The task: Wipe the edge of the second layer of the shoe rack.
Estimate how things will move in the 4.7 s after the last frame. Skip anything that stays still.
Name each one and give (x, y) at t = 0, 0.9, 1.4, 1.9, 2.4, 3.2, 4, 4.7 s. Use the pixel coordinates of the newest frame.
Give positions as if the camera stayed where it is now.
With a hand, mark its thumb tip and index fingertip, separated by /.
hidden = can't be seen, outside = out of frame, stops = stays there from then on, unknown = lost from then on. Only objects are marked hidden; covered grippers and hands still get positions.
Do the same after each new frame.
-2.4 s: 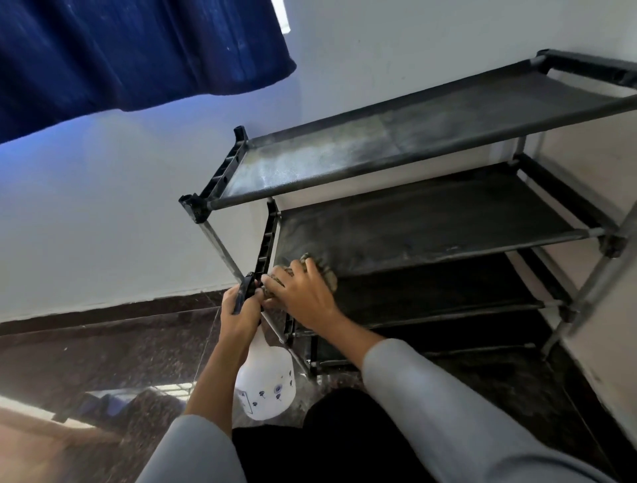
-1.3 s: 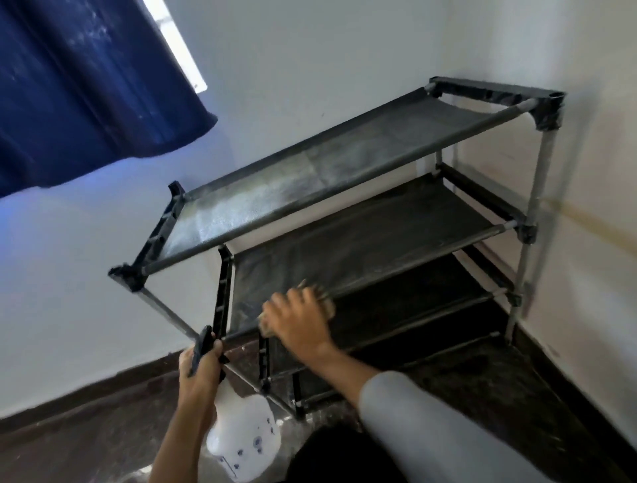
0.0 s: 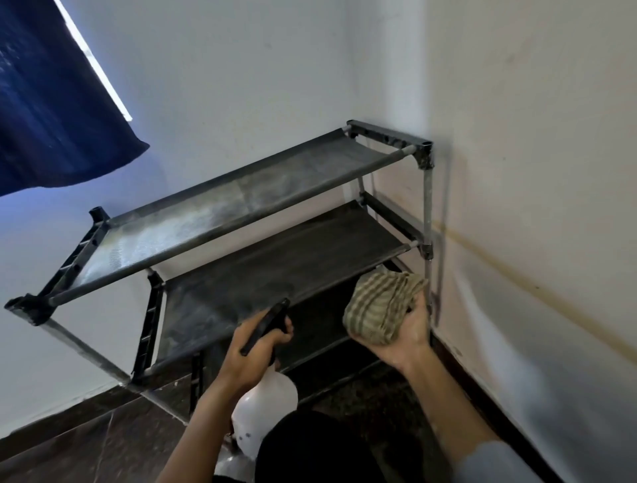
white spray bottle with black trigger: (264, 393) (276, 412) (271, 416) (292, 396) (289, 381) (290, 375) (285, 373) (276, 376)
checked beige cloth: (380, 305) (354, 309) (346, 306) (401, 267) (357, 273) (368, 260) (304, 312) (294, 307)
left hand: (282, 334)/(289, 330) (336, 349)/(328, 356) (334, 354)/(322, 357) (308, 347)/(300, 345) (297, 324)/(289, 328) (294, 321)/(288, 322) (289, 328)/(283, 316) (282, 331)/(284, 320)
right hand: (417, 281)/(369, 280) (386, 282)/(343, 290) (379, 281)/(335, 288) (389, 260)/(399, 255) (360, 290)/(357, 256) (364, 273)/(366, 239) (319, 326)/(299, 295) (299, 319)/(287, 290)

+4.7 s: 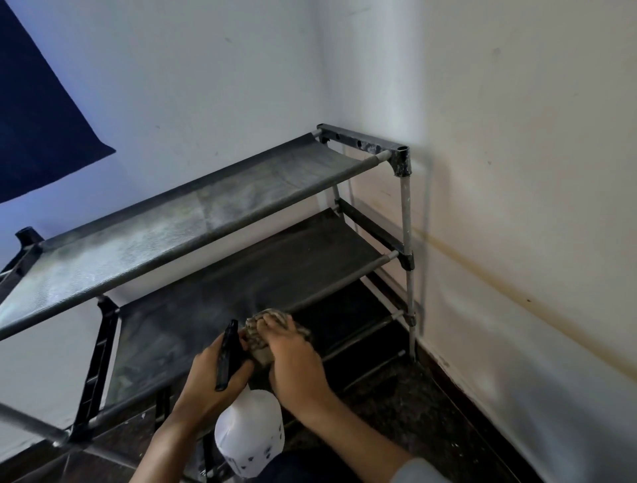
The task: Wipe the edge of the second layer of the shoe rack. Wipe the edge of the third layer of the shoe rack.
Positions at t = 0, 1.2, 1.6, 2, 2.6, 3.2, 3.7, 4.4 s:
white spray bottle with black trigger: (247, 415) outside outside outside outside outside outside outside
checked beige cloth: (267, 331) (202, 398) (214, 390) (224, 376) (215, 387) (277, 437) (198, 429) (185, 441)
left hand: (253, 360)/(255, 348) outside outside outside (174, 461)/(174, 472) outside/(143, 463) outside/(149, 472) (150, 472)/(157, 462)
right hand: (272, 344)/(259, 312) (223, 373)/(187, 382) (239, 363)/(196, 373) (250, 353)/(207, 359) (238, 366)/(197, 380) (277, 411)/(263, 416) (187, 452)/(170, 454) (191, 464)/(178, 469)

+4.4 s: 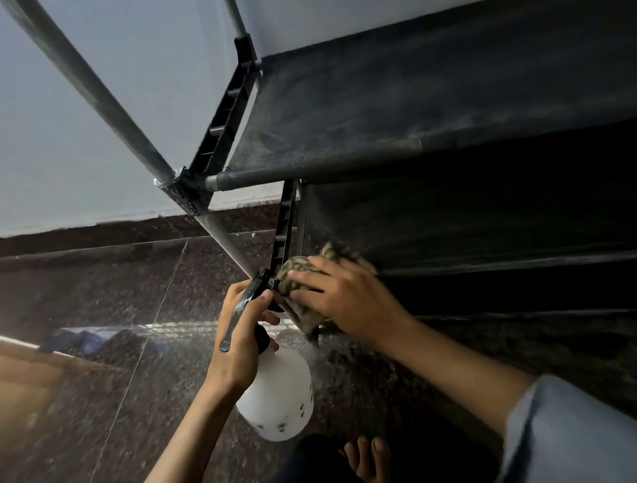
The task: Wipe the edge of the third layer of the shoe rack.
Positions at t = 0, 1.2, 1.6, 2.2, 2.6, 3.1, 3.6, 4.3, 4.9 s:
white spray bottle with black trigger: (273, 378) (286, 379) (290, 379) (321, 387) (375, 375) (389, 373) (422, 366) (498, 363) (512, 365)
checked beige cloth: (314, 277) (318, 275) (464, 281) (460, 278) (470, 274) (607, 238) outside outside outside
left hand: (272, 293)/(279, 285) (265, 289)/(278, 295) (266, 287)/(281, 296) (291, 282)/(299, 305) (382, 286)/(371, 278) (391, 279)/(383, 285) (424, 251)/(431, 276) (506, 253)/(513, 276) (492, 244)/(523, 267)
right hand: (316, 308)/(299, 305) (301, 294)/(276, 290) (498, 290)/(446, 283) (469, 302)/(441, 294) (482, 290)/(450, 254) (599, 263)/(616, 227) outside outside outside

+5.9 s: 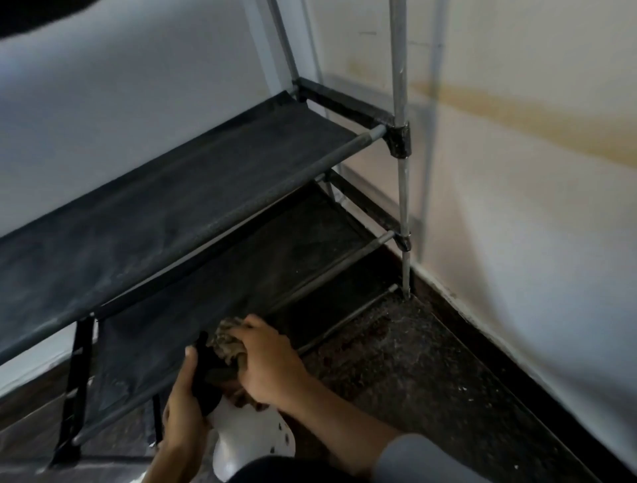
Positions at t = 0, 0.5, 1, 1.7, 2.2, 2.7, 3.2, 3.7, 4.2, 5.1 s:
white spray bottle with black trigger: (245, 428) (205, 475) outside outside outside outside outside outside (199, 482) (251, 440)
checked beige cloth: (228, 342) (232, 440) (222, 435) (185, 405) (244, 385) (171, 430) (186, 427) (307, 357) (266, 372) (365, 311)
right hand: (237, 357)/(227, 324) (229, 397)/(213, 409) (237, 385)/(203, 418) (200, 423)/(187, 398) (254, 391)/(239, 381) (178, 439)/(170, 429) (185, 455)/(170, 437) (321, 366)/(307, 353) (275, 372)/(264, 358) (370, 312)/(372, 299)

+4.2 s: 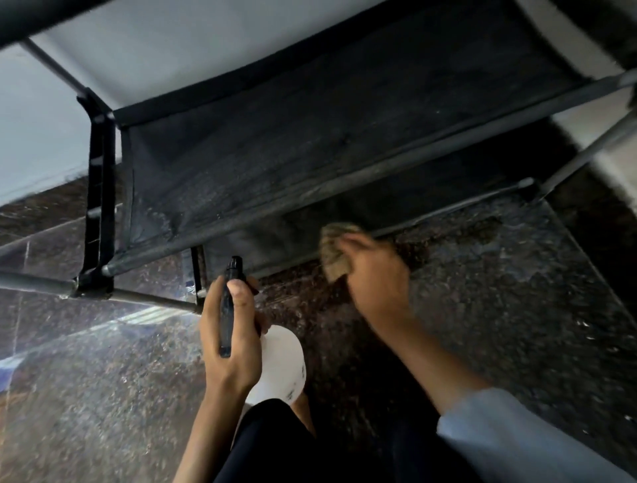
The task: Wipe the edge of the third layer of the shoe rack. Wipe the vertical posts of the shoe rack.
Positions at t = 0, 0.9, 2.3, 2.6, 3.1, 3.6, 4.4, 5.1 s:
white spray bottle with black trigger: (273, 356) (349, 328) (353, 332) (361, 332) (349, 335) (349, 335) (214, 426) hidden
checked beige cloth: (337, 248) (484, 205) (542, 176) (440, 207) (413, 219) (338, 243) (274, 242) hidden
left hand: (233, 275)/(259, 287) (302, 253)/(320, 265) (354, 258)/(331, 269) (366, 260)/(345, 262) (342, 265)/(328, 272) (339, 268)/(331, 276) (214, 339)/(204, 311) unknown
right hand: (350, 251)/(336, 232) (494, 209)/(497, 193) (546, 186)/(546, 173) (448, 225)/(445, 193) (430, 219)/(423, 212) (340, 251)/(333, 247) (281, 152)/(255, 187) unknown

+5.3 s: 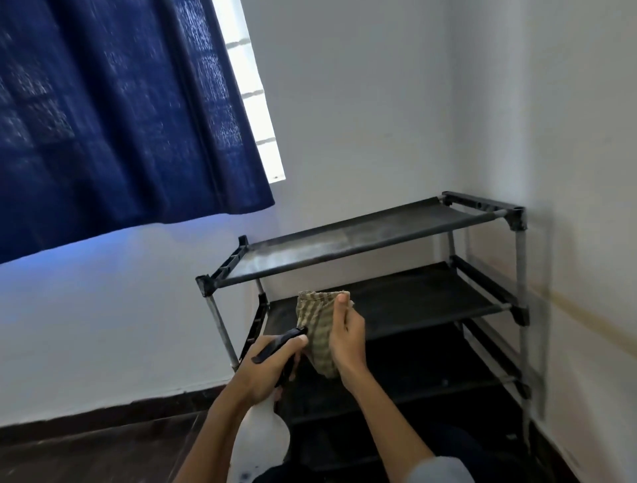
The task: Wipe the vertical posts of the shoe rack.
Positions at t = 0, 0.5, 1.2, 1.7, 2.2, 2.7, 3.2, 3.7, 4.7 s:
white spray bottle with black trigger: (261, 428) (280, 426) (274, 444) (241, 447) (212, 418) (187, 421) (203, 415) (189, 429) (176, 422)
checked beige cloth: (318, 329) (330, 328) (320, 331) (273, 347) (241, 368) (202, 286) (200, 294) (191, 291) (201, 309)
left hand: (308, 334)/(299, 366) (311, 336)/(309, 366) (314, 359)/(296, 387) (237, 349)/(240, 381) (180, 343)/(197, 354) (162, 349)/(181, 360) (172, 345)/(190, 358) (172, 343)/(189, 359) (155, 336)/(181, 351)
right hand: (341, 294)/(325, 322) (344, 288)/(337, 315) (340, 294)/(321, 311) (301, 320)/(255, 342) (235, 356)/(238, 344) (209, 302)/(200, 273) (203, 314)/(190, 295) (196, 310)/(181, 293) (198, 316)/(197, 290)

